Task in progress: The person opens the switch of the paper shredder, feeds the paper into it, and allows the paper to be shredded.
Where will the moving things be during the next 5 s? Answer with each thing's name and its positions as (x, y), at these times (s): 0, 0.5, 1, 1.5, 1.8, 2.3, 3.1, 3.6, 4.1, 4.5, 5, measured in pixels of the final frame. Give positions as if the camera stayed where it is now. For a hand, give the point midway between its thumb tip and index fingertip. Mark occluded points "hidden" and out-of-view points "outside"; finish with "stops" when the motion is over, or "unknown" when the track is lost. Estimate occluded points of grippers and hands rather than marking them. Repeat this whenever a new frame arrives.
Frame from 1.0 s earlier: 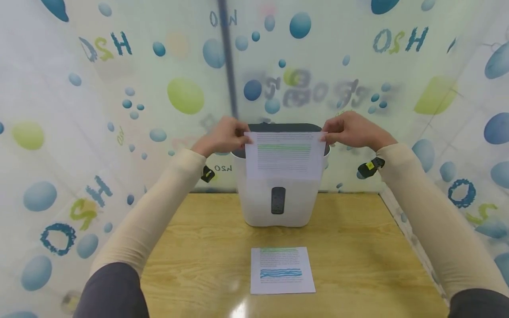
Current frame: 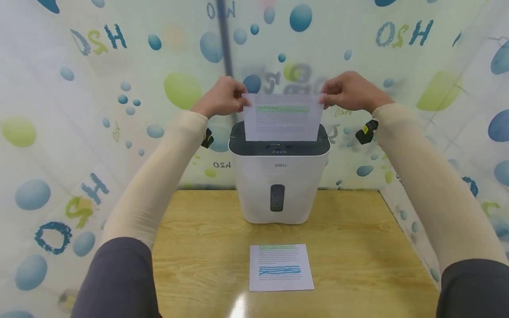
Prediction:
white printed sheet with green highlighting: (282, 117) (283, 114) (281, 113) (281, 117) (280, 122) (279, 127) (279, 130) hidden hidden hidden hidden
left hand: (244, 103) (244, 102) (243, 101) (244, 106) (244, 111) (246, 117) (251, 122) (251, 120) unknown
right hand: (316, 102) (313, 97) (311, 97) (310, 103) (308, 108) (307, 115) (303, 124) (303, 123) (319, 127) (328, 137) (336, 156)

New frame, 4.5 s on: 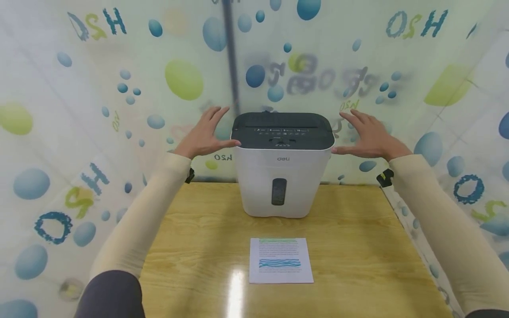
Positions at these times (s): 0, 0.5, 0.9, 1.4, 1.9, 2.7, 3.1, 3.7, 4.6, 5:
left hand: (229, 126) (222, 146) (224, 169) (228, 192) (238, 217) (260, 254) (265, 263) (265, 264) (264, 264) (257, 250)
right hand: (333, 132) (340, 150) (340, 175) (329, 198) (314, 224) (289, 253) (287, 258) (286, 258) (292, 243) (296, 246)

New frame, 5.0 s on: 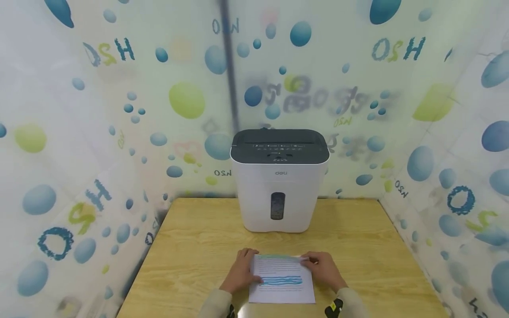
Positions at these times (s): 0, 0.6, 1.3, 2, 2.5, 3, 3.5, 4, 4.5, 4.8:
white printed sheet with blue and green highlighting: (282, 278) (283, 274) (284, 258) (281, 244) (280, 229) (280, 215) (281, 202) (282, 188) (285, 166) (286, 155)
left hand: (258, 266) (254, 256) (254, 242) (252, 226) (251, 214) (249, 201) (250, 187) (250, 173) (251, 151) (251, 137)
right hand: (296, 261) (302, 255) (305, 243) (302, 228) (302, 215) (302, 201) (305, 188) (308, 175) (315, 152) (316, 139)

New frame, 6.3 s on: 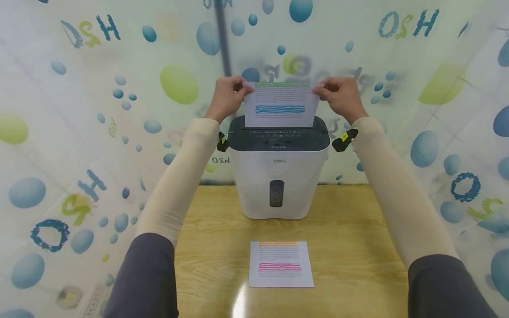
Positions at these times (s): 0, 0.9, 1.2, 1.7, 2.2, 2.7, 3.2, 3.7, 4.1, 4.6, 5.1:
white printed sheet with blue and green highlighting: (281, 105) (279, 112) (279, 116) (280, 120) (280, 122) (279, 126) hidden hidden hidden hidden hidden
left hand: (247, 88) (247, 98) (248, 103) (249, 110) (249, 117) (251, 115) (249, 107) unknown
right hand: (309, 89) (305, 97) (305, 102) (305, 108) (303, 116) (297, 116) (300, 113) unknown

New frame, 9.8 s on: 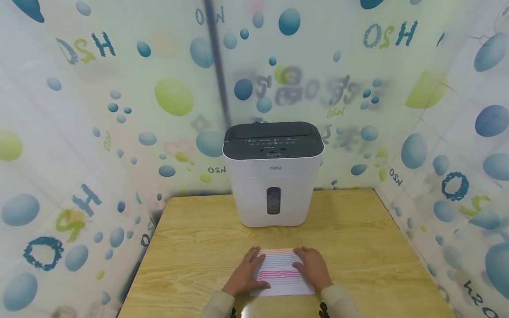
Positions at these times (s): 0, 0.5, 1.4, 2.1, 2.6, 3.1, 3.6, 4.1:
white printed sheet with pink and orange highlighting: (280, 271) (282, 271) (283, 266) (283, 252) (281, 235) (280, 216) (280, 199) (281, 179)
right hand: (289, 257) (288, 253) (296, 245) (301, 237) (301, 221) (301, 201) (303, 184) (309, 164)

